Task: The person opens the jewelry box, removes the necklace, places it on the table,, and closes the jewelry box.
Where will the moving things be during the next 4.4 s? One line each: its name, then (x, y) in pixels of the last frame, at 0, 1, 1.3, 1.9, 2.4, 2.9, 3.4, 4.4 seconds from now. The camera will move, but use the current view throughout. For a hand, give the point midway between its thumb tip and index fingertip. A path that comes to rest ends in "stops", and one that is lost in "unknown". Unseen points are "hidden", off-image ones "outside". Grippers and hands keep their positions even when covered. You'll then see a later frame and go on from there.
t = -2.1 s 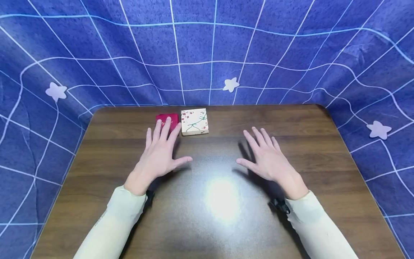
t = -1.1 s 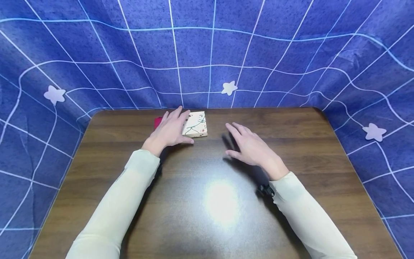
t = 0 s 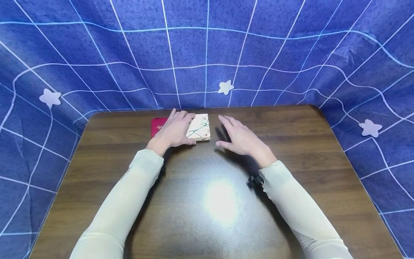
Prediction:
floral jewelry box lid: (198, 127) (209, 142) (211, 147) stops
left hand: (191, 129) (201, 145) (203, 149) (199, 151) (197, 153) (196, 152) (196, 151) (195, 149)
right hand: (214, 130) (211, 142) (212, 147) stops

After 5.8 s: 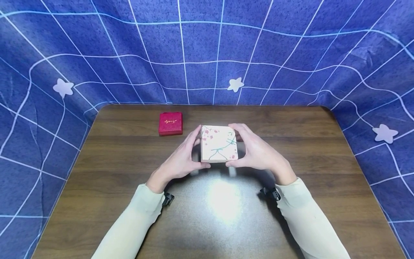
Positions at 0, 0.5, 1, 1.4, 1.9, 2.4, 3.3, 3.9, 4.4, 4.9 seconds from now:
floral jewelry box lid: (219, 142) (223, 143) (225, 144) (230, 143) (254, 138) (275, 142) (283, 149) stops
cream jewelry box base: (218, 161) (203, 146) (204, 147) (208, 146) (215, 146) (215, 146) (214, 145) (215, 145) (215, 146) (218, 146)
black foam insert: hidden (203, 146) (203, 147) (207, 146) (215, 146) (215, 146) (214, 145) (215, 145) (215, 146) (218, 146)
silver necklace: hidden hidden hidden (209, 143) (214, 146) (214, 146) (213, 145) (214, 145) (214, 146) (217, 146)
right hand: (223, 144) (227, 144) (229, 144) (234, 143) (258, 139) (279, 143) (287, 150) (285, 147) (272, 141) (246, 145)

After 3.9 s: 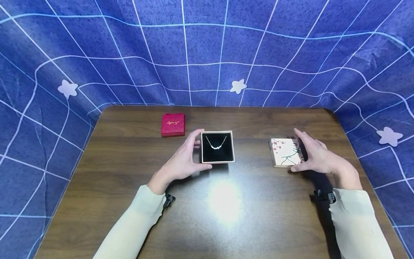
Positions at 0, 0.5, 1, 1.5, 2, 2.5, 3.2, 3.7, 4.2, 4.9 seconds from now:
cream jewelry box base: (217, 147) (218, 147) (227, 147) (230, 149) (229, 153) (230, 157) (226, 163) (224, 166) stops
black foam insert: (217, 147) (218, 147) (221, 148) (222, 150) (221, 153) (223, 158) (222, 162) stops
silver necklace: (216, 147) (217, 147) (220, 148) (221, 150) (221, 153) (222, 158) (221, 162) stops
right hand: (288, 149) (275, 142) (248, 147) (230, 150) (227, 154) (228, 158) (227, 162) (225, 159) (226, 155) (228, 156)

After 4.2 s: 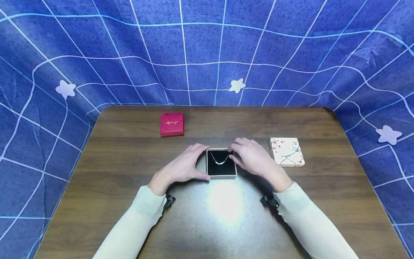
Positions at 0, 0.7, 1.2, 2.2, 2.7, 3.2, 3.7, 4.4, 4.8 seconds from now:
black foam insert: (221, 163) (221, 163) (221, 163) (221, 163) (221, 163) (222, 160) (222, 157) (223, 155) (223, 153)
silver necklace: (220, 163) (220, 163) (220, 163) (221, 164) (221, 165) (222, 162) (222, 159) (222, 156) (223, 155)
left hand: (206, 162) (206, 162) (206, 163) (206, 163) (206, 163) (206, 163) (206, 163) (207, 154) (208, 152)
right hand: (225, 155) (227, 156) (227, 156) (228, 155) (225, 153) (226, 150) (228, 146) (228, 144) (229, 142)

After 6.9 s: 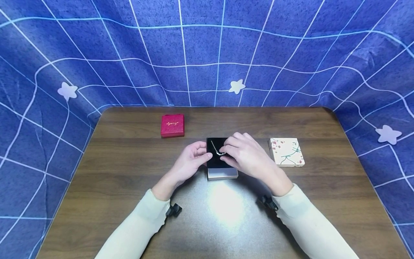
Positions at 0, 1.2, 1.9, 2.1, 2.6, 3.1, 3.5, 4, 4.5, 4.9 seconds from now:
silver necklace: (219, 153) (218, 148) (218, 141) (219, 138) (218, 133) (216, 135) (216, 136) (216, 135) (219, 135) (221, 134)
right hand: (217, 155) (219, 149) (217, 139) (216, 136) (217, 132) (215, 133) (214, 134) (214, 134) (218, 134) (221, 133)

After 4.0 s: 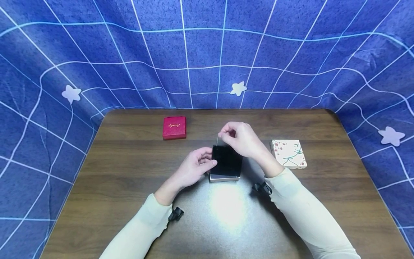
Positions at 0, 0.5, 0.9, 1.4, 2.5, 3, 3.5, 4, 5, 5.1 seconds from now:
silver necklace: (218, 137) (220, 137) (223, 136) (230, 135) (240, 134) stops
right hand: (216, 136) (219, 135) (223, 135) (227, 135) (237, 133) stops

